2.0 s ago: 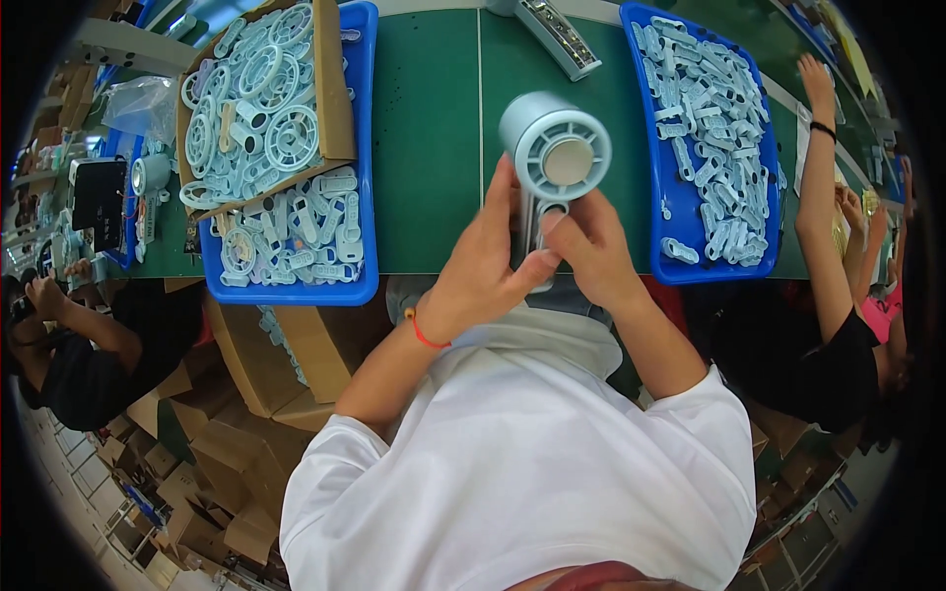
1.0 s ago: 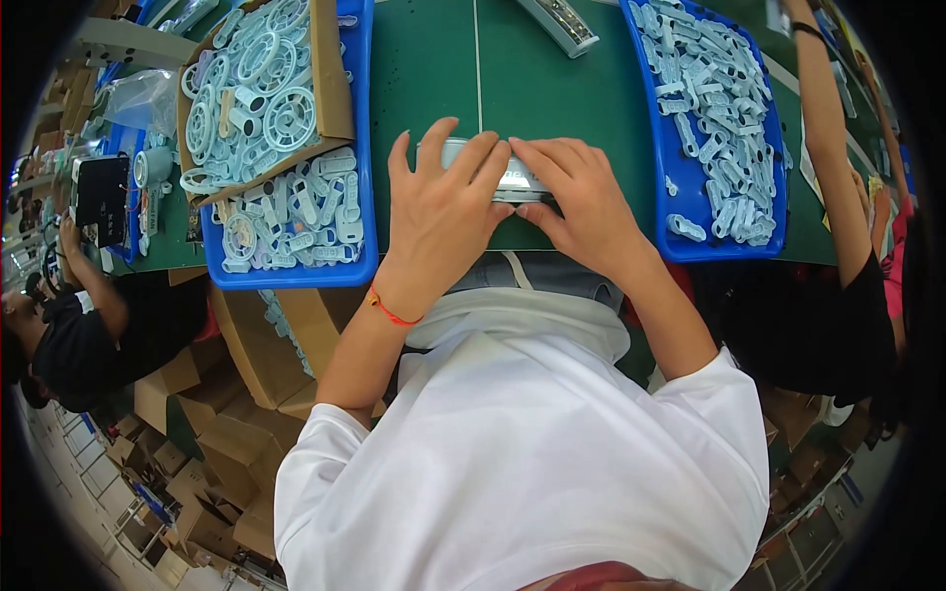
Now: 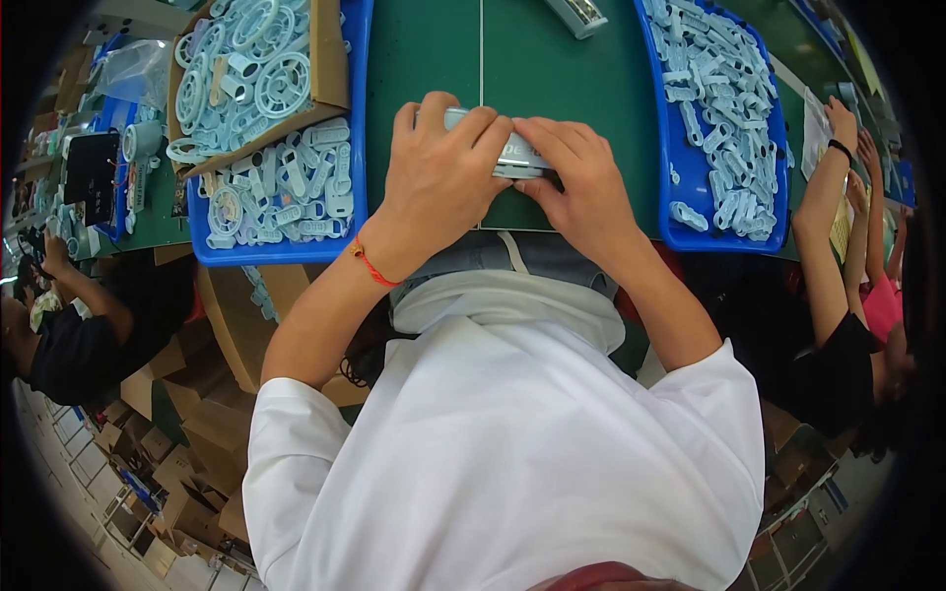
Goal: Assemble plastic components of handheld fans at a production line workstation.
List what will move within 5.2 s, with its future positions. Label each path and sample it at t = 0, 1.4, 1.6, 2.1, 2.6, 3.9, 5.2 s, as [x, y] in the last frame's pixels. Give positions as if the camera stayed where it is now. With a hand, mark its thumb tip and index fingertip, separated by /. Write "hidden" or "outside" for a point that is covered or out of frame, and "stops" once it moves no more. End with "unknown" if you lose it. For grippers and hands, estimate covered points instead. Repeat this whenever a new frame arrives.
light blue handheld fan: [488, 145] outside outside stops
light blue handheld fan: hidden outside outside outside hidden [536, 117] [512, 150]
small light blue handle cover: hidden hidden [692, 190] [682, 179] [595, 126] [539, 168] hidden
left hand: [489, 175]/[505, 119] outside outside outside unknown
right hand: [531, 183]/[520, 125] [696, 194]/[694, 173] [711, 190]/[710, 167] [677, 192]/[676, 148] [604, 143]/[598, 90] [545, 171]/[550, 149] [556, 180]/[544, 122]

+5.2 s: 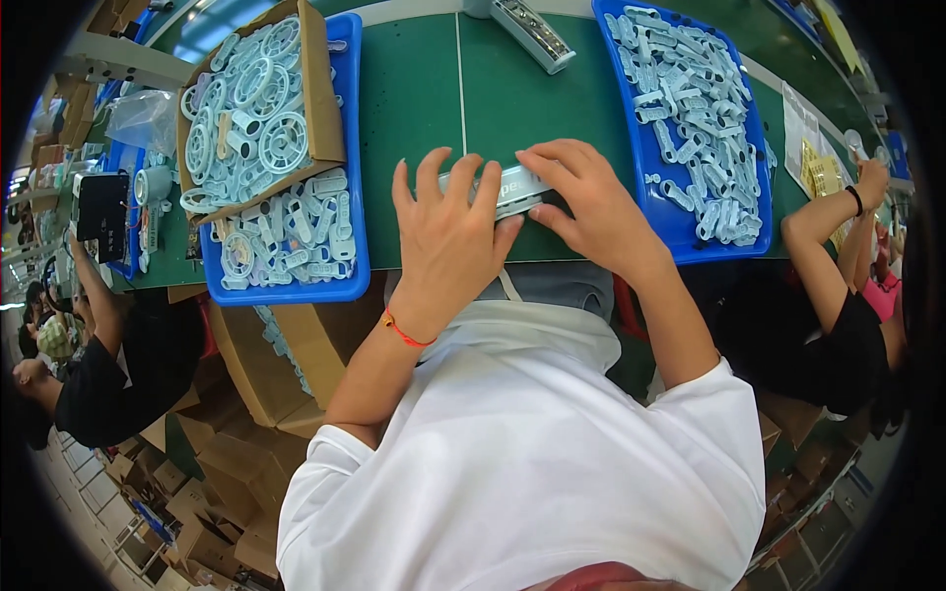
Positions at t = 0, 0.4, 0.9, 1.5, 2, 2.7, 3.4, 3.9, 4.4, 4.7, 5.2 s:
light blue handheld fan: [495, 189] [496, 189] [499, 191] [500, 181] [479, 99] outside outside stops
light blue handheld fan: [522, 27] [522, 27] [522, 27] [522, 27] [522, 27] [522, 27] outside [395, 164] [420, 156] [469, 149] [518, 143]
small light blue handle cover: hidden hidden hidden hidden [480, 118] outside hidden hidden hidden hidden hidden
small light blue handle cover: hidden hidden hidden hidden hidden [662, 175] [625, 185] [595, 194] [557, 179] [550, 183] [542, 187]
left hand: [504, 213]/[493, 164] [508, 216]/[500, 173] [502, 217]/[497, 169] [498, 217]/[498, 158] [478, 123]/[504, 116] outside [563, 7]/outside [427, 177]/[409, 147] [461, 179]/[425, 145] [514, 199]/[483, 148] [562, 224]/[503, 138]
right hand: [541, 212]/[524, 158] [537, 211]/[524, 161] [534, 213]/[520, 158] [536, 198]/[526, 153] [674, 188]/[677, 164] [657, 185]/[650, 159] [567, 217]/[542, 183] [596, 210]/[581, 174] [570, 192]/[557, 169] [556, 197]/[549, 159] [548, 192]/[553, 168]

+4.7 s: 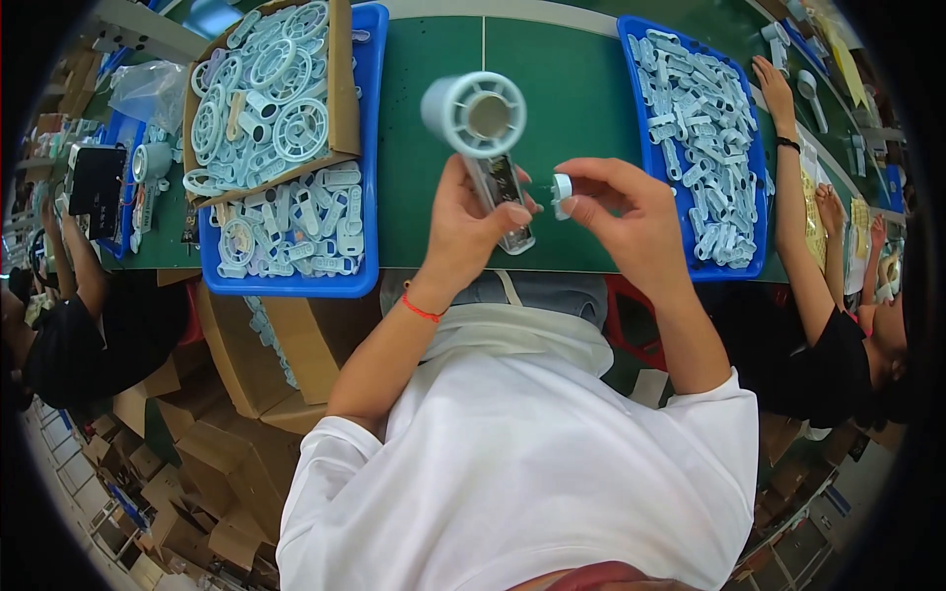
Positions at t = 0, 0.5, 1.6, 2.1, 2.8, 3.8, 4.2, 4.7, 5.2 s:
light blue handheld fan: [488, 155] [534, 153] [560, 161] [581, 192] [507, 193] [530, 69] outside outside outside
small light blue handle cover: [562, 195] [554, 198] [569, 198] hidden hidden [518, 111] outside outside hidden
small light blue handle cover: hidden hidden hidden hidden hidden hidden [638, 187] [602, 191] [560, 198]
left hand: [528, 208]/[498, 154] [570, 235]/[517, 146] [562, 240]/[534, 150] [514, 271]/[528, 275] [517, 224]/[520, 178] [564, 126]/[529, 84] outside outside outside
right hand: [567, 208]/[563, 171] [560, 203]/[565, 180] [544, 192]/[544, 154] [509, 191]/[523, 166] [548, 222]/[535, 170] [675, 161]/[687, 148] [647, 187]/[644, 174] [556, 237]/[550, 213] [569, 214]/[565, 178]

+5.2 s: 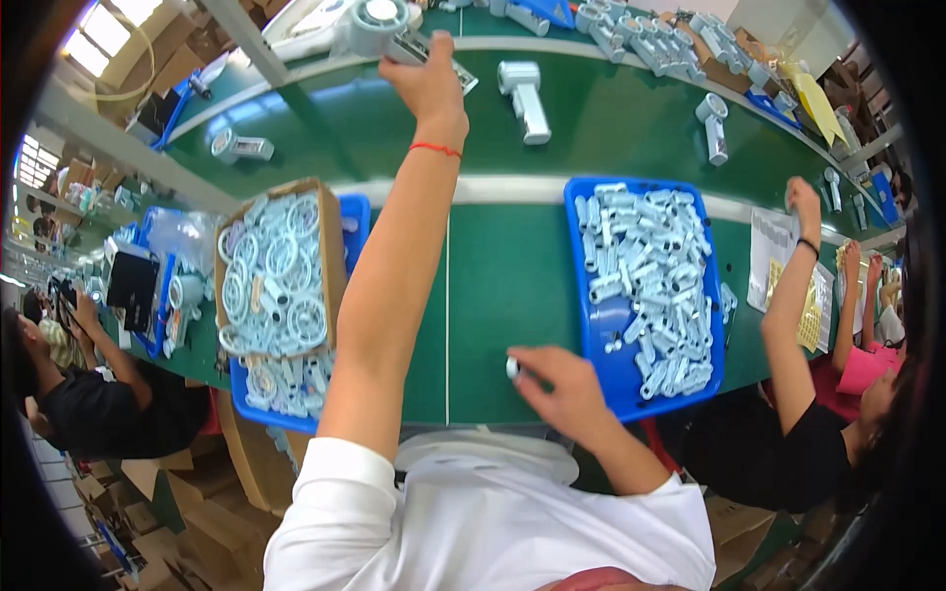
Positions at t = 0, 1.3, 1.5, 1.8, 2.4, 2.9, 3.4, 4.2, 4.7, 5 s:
light blue handheld fan: [409, 44] [497, 337] [499, 334] [508, 345] [467, 345] [465, 358] [462, 356] [466, 361] [510, 263] [550, 111]
small light blue handle cover: [513, 368] [506, 369] [503, 366] hidden hidden hidden hidden hidden [517, 301] [553, 127]
left hand: [440, 38]/[399, 47] [511, 383]/[479, 321] [504, 380]/[483, 323] [505, 387]/[488, 323] [486, 446]/[484, 447] [473, 379]/[470, 343] [469, 374]/[470, 343] [470, 377]/[471, 343] [523, 325]/[500, 272] [562, 147]/[523, 122]
right hand: [521, 379]/[516, 352] [509, 368]/[520, 355] [506, 364]/[515, 346] [482, 371]/[492, 327] [465, 357]/[458, 324] [493, 378]/[485, 342] [497, 373]/[487, 338] [499, 374]/[485, 340] [648, 312]/[664, 300] [625, 322]/[628, 310]

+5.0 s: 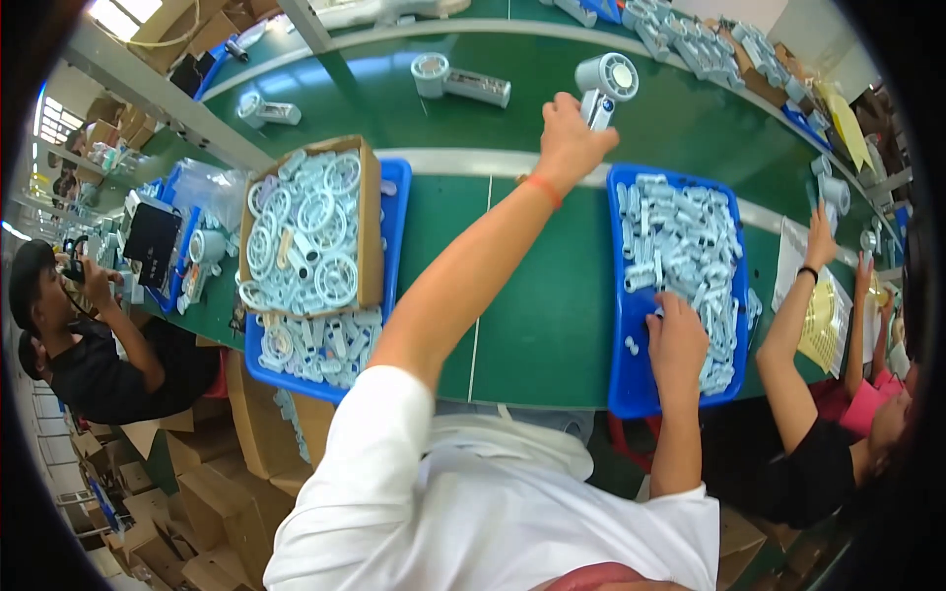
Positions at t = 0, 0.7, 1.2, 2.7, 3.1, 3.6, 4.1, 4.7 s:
light blue handheld fan: [600, 98] [769, 152] stops
light blue handheld fan: [458, 81] [510, 60] [445, 275] [524, 329] [521, 322] [522, 323] [514, 331] [547, 369]
small light blue handle cover: hidden [565, 311] hidden [528, 359] [526, 350] [526, 351] [519, 348] hidden
left hand: [610, 134]/[572, 105] [525, 80]/[485, 77] [482, 275]/[453, 231] [535, 364]/[508, 300] [534, 365]/[514, 295] [535, 366]/[521, 302] [530, 357]/[524, 298] [492, 358]/[499, 350]
right hand: [655, 314]/[660, 302] [566, 337]/[557, 305] [565, 374]/[555, 347] [538, 353]/[547, 341] [536, 350]/[546, 346] [537, 342]/[556, 349] [533, 336]/[536, 308] [514, 330]/[537, 302]

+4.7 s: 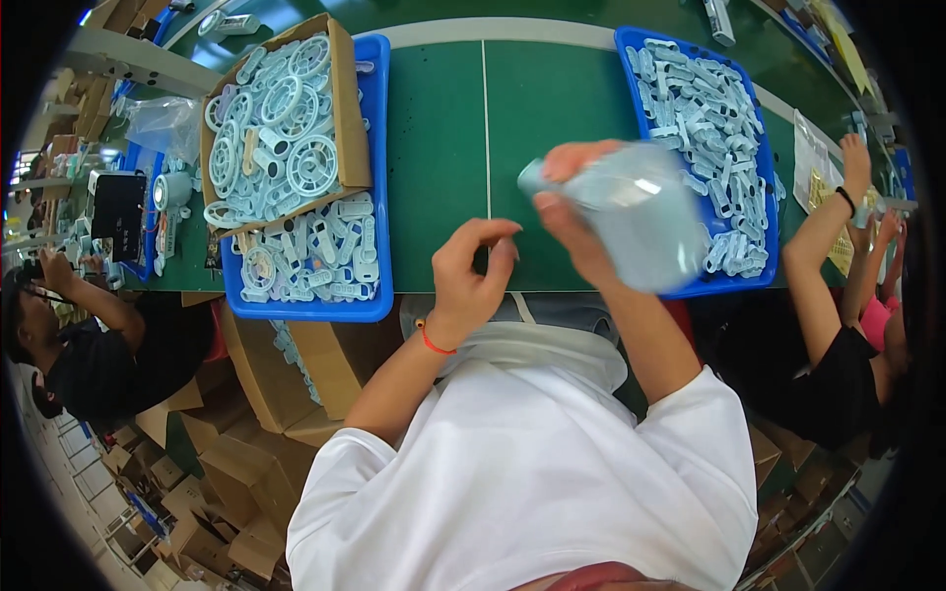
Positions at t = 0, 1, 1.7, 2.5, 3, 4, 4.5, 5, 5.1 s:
light blue handheld fan: [621, 204] [537, 226] [544, 143] outside stops
light blue handheld fan: hidden hidden hidden outside outside [520, 162] [531, 167] [596, 175] [627, 182]
small light blue handle cover: hidden hidden hidden [671, 134] [598, 172] [547, 199] [538, 206] hidden hidden
left hand: [506, 243]/[514, 232] [528, 251]/[530, 202] [516, 193]/[486, 143] outside outside [558, 228]/[513, 156] [544, 232]/[514, 161] [493, 221]/[497, 199] [493, 233]/[502, 224]
right hand: [531, 201]/[555, 162] [561, 246]/[546, 198] [556, 220]/[558, 164] [679, 170]/[669, 149] [620, 186]/[604, 151] [553, 207]/[556, 187] [545, 216]/[543, 177] [539, 173]/[563, 148] [550, 170]/[567, 149]

